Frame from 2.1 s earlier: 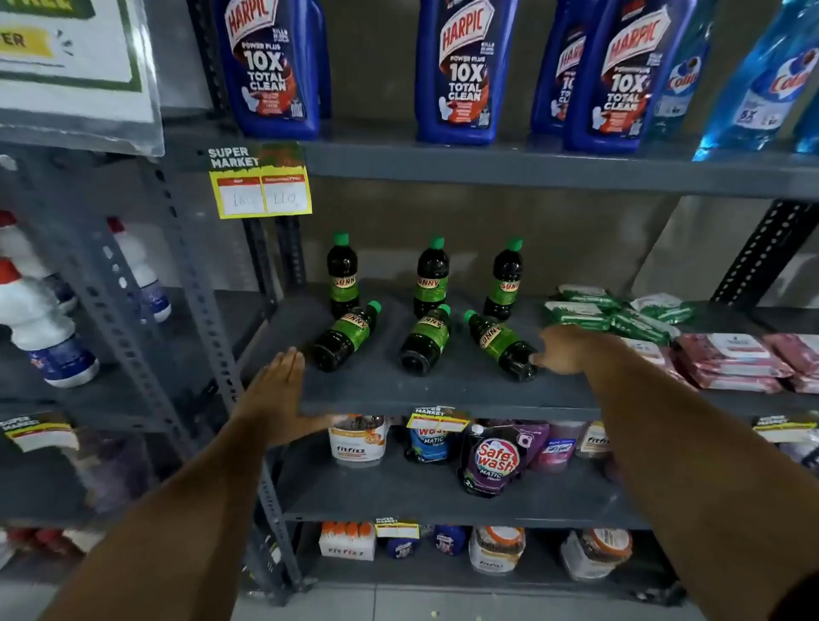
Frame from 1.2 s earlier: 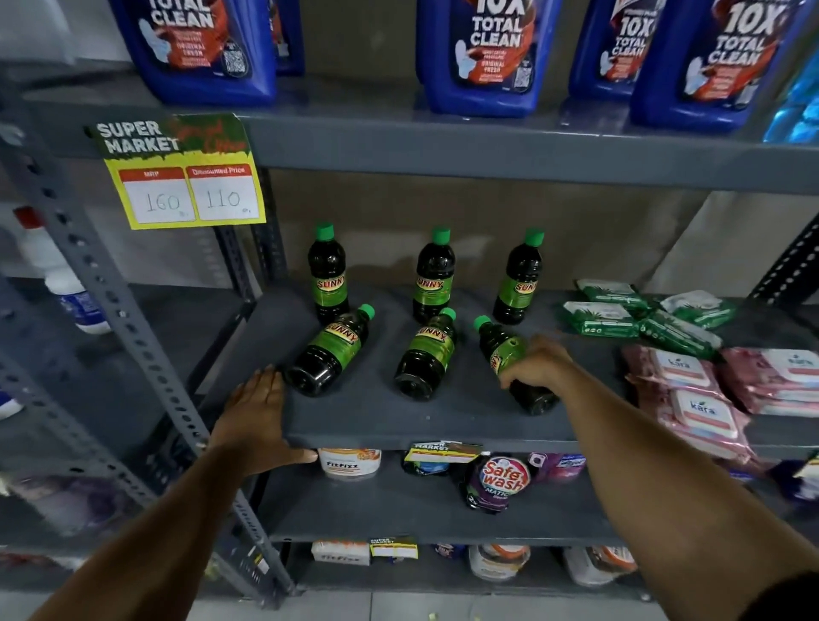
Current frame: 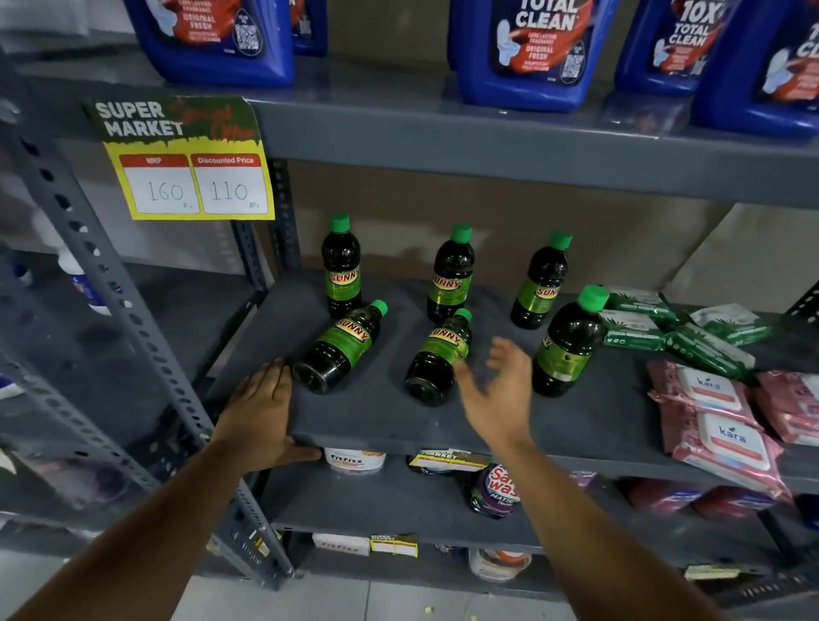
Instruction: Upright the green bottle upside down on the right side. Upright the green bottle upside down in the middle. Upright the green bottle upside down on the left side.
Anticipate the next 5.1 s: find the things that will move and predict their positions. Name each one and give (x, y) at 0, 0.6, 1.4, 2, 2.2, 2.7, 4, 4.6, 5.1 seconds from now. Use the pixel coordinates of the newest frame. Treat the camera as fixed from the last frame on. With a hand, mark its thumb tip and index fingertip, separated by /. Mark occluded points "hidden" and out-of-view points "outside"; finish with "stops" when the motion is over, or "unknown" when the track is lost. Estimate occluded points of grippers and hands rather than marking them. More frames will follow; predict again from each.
dark Sunny bottle with green cap and label: (567, 344) (567, 344) (567, 344) (567, 344) (567, 344) (567, 344) (568, 342) (567, 343) (579, 378)
dark Sunny bottle with green cap and label: (440, 356) (452, 351) (458, 323) (455, 331) stops
dark Sunny bottle with green cap and label: (342, 347) (342, 347) (342, 347) (337, 346) (339, 347) (345, 311) (328, 326) stops
right hand: (455, 359)/(493, 342) (418, 347)/(461, 346) (417, 334)/(492, 320) (325, 322)/(358, 338) (323, 331)/(350, 337) (314, 323)/(369, 293) (544, 361)/(575, 352) (516, 379)/(571, 363) (539, 424)/(574, 397)

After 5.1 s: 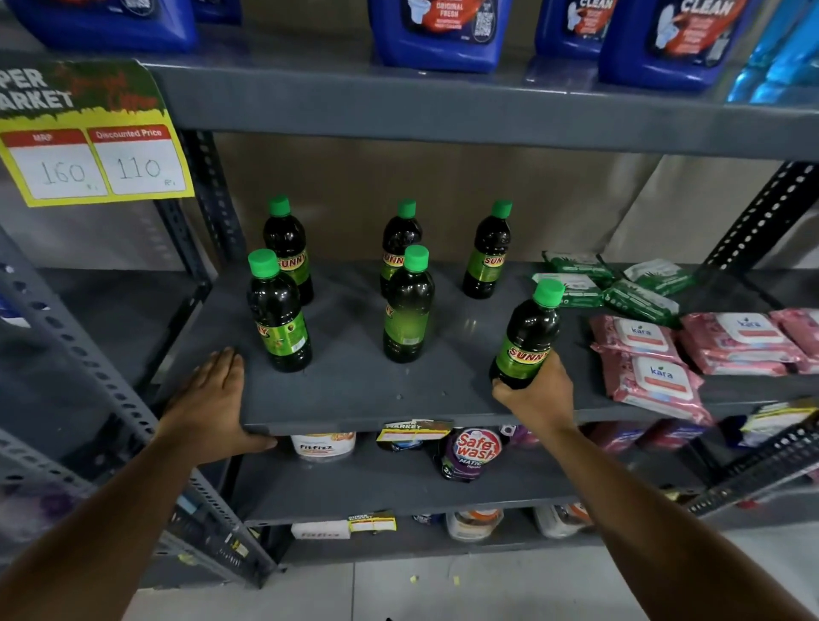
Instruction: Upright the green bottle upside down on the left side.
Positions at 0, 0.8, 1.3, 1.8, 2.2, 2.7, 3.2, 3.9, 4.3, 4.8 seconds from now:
dark Sunny bottle with green cap and label: (408, 306) (408, 306) (408, 306) (409, 302) (405, 307) (413, 342) stops
dark Sunny bottle with green cap and label: (278, 314) (278, 314) (278, 314) (278, 314) (278, 314) (278, 314) (278, 314) (280, 310) (285, 310) (273, 337)
right hand: (495, 386)/(525, 357) (500, 398)/(524, 366) (379, 370)/(429, 326) (377, 340)/(422, 314) (381, 354)/(412, 327) (387, 393)/(419, 359) (384, 401)/(445, 354) (259, 366)/(308, 313) (275, 363)/(303, 327) (266, 392)/(288, 351)

